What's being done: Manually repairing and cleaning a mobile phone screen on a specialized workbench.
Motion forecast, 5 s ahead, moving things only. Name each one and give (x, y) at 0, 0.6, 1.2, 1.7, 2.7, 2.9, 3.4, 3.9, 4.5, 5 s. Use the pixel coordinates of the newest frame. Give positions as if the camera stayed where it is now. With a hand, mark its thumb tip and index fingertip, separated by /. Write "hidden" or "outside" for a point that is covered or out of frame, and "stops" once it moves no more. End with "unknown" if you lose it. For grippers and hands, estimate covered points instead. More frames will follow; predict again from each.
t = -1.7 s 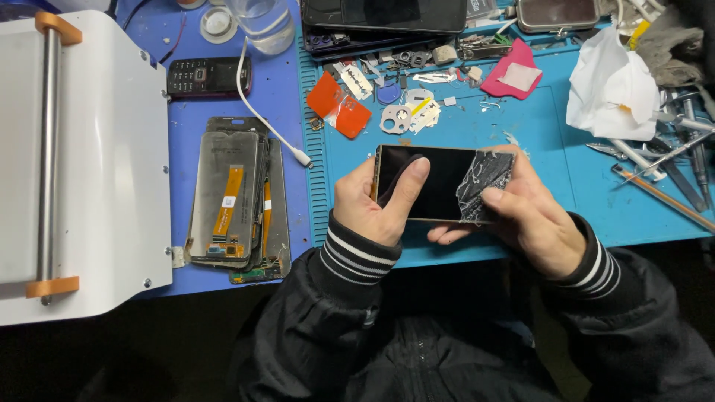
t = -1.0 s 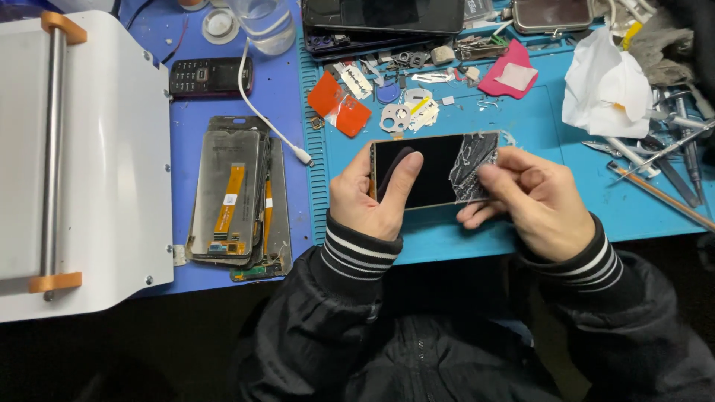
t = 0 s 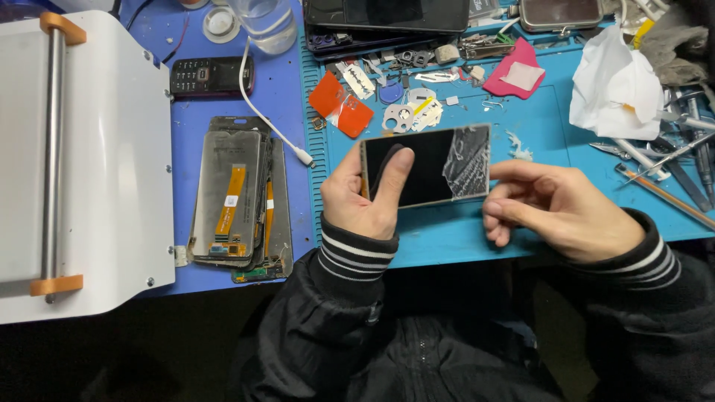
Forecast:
phone screen with adhesive residue: (427, 168) (435, 179) (421, 167) (428, 171) (447, 228) (446, 224) (449, 212) (454, 223) (459, 222) (449, 228)
orange plastic scraper card: (341, 105) (341, 105) (341, 105) (341, 105) (341, 105) (341, 105) (331, 96) (366, 65) (552, 207) (510, 268)
clump of whitish adhesive scraps: (520, 150) (519, 154) (518, 158) (513, 181) stops
left hand: (406, 154)/(403, 151) (423, 165)/(418, 161) (401, 154)/(394, 140) (408, 156)/(401, 159) (477, 204)/(471, 169) (477, 209)/(458, 147) (471, 252)/(444, 187) (455, 250)/(460, 194) (466, 241)/(455, 187) (504, 300)/(511, 293)
right hand: (496, 207)/(481, 182) (481, 170)/(488, 185) (520, 146)/(528, 142) (536, 151)/(520, 133) (549, 130)/(552, 118) (524, 140)/(519, 116) (361, 92)/(324, 73) (393, 84)/(392, 89) (579, 220)/(565, 212) (572, 246)/(568, 232)

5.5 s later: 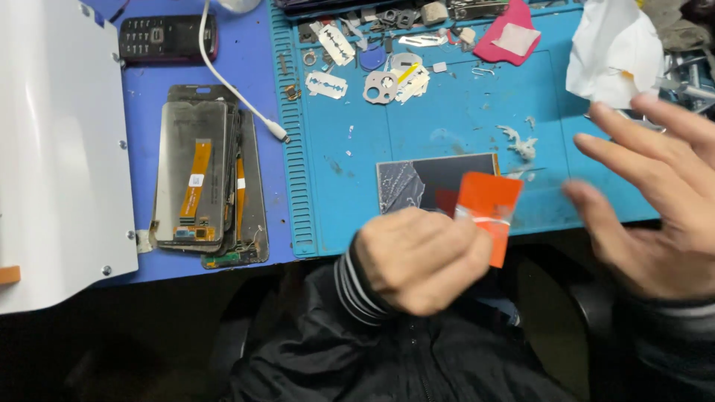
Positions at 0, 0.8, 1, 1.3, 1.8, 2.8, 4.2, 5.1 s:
phone screen with adhesive residue: (438, 188) (438, 188) (448, 200) stops
orange plastic scraper card: (486, 217) (450, 194) (450, 180) (445, 178) (435, 176) (443, 187) (426, 186) (415, 190)
left hand: (482, 243)/(479, 244) (428, 204)/(443, 187) (435, 236)/(407, 156) (435, 236)/(412, 155) (440, 231)/(405, 141) (434, 228)/(408, 154) (435, 228)/(405, 164) (436, 230)/(406, 168)
right hand: (570, 172)/(584, 137) (484, 204)/(461, 193) (474, 192)/(469, 184) (467, 200)/(455, 184) (465, 204)/(444, 187) (475, 208)/(458, 192) (455, 203)/(442, 194) (436, 203)/(431, 195)

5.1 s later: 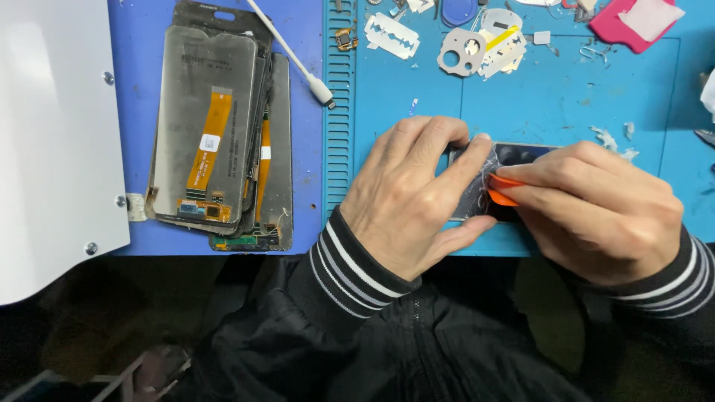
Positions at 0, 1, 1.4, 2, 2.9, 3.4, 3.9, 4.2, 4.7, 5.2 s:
orange plastic scraper card: (507, 190) (493, 197) (518, 201) (508, 197) (497, 201) (498, 206) (497, 204) (507, 208) (518, 213) (513, 210)
left hand: (491, 223)/(481, 143) (478, 209)/(480, 138) (491, 216)/(483, 138) (486, 207)/(489, 108) (482, 211)/(478, 139) (484, 207)/(477, 140) (477, 200)/(479, 137) (483, 205)/(478, 137) (463, 211)/(481, 137) (461, 214)/(480, 139)
right hand: (512, 198)/(505, 186) (500, 203)/(488, 196) (533, 210)/(516, 198) (512, 201)/(502, 196) (506, 207)/(492, 197) (507, 209)/(494, 201) (517, 213)/(494, 194) (532, 219)/(507, 201) (528, 219)/(511, 206) (519, 214)/(511, 205)

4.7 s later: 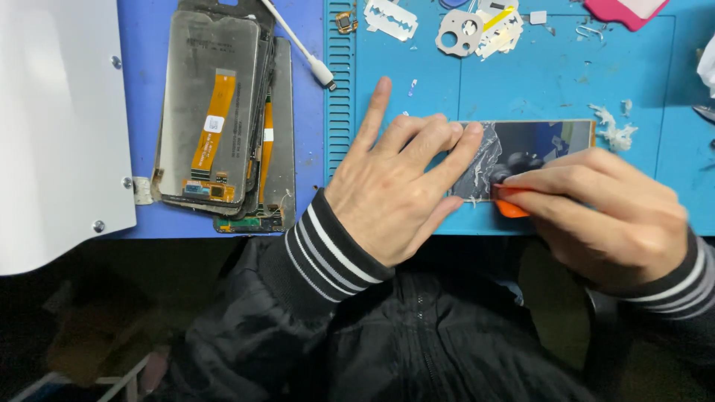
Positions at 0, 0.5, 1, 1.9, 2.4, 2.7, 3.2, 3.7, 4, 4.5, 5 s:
orange plastic scraper card: (514, 201) (509, 198) (511, 207) (495, 212) (503, 213) (494, 211) (492, 211) (498, 214) (483, 218) (487, 213) (495, 212)
right hand: (523, 206)/(506, 195) (515, 202)/(507, 194) (515, 208)/(512, 202) (505, 221)/(507, 208) (517, 224)/(504, 201) (496, 217)/(496, 205) (501, 221)/(496, 204) (516, 226)/(511, 212) (498, 228)/(491, 209) (504, 224)/(499, 208) (514, 227)/(506, 208)

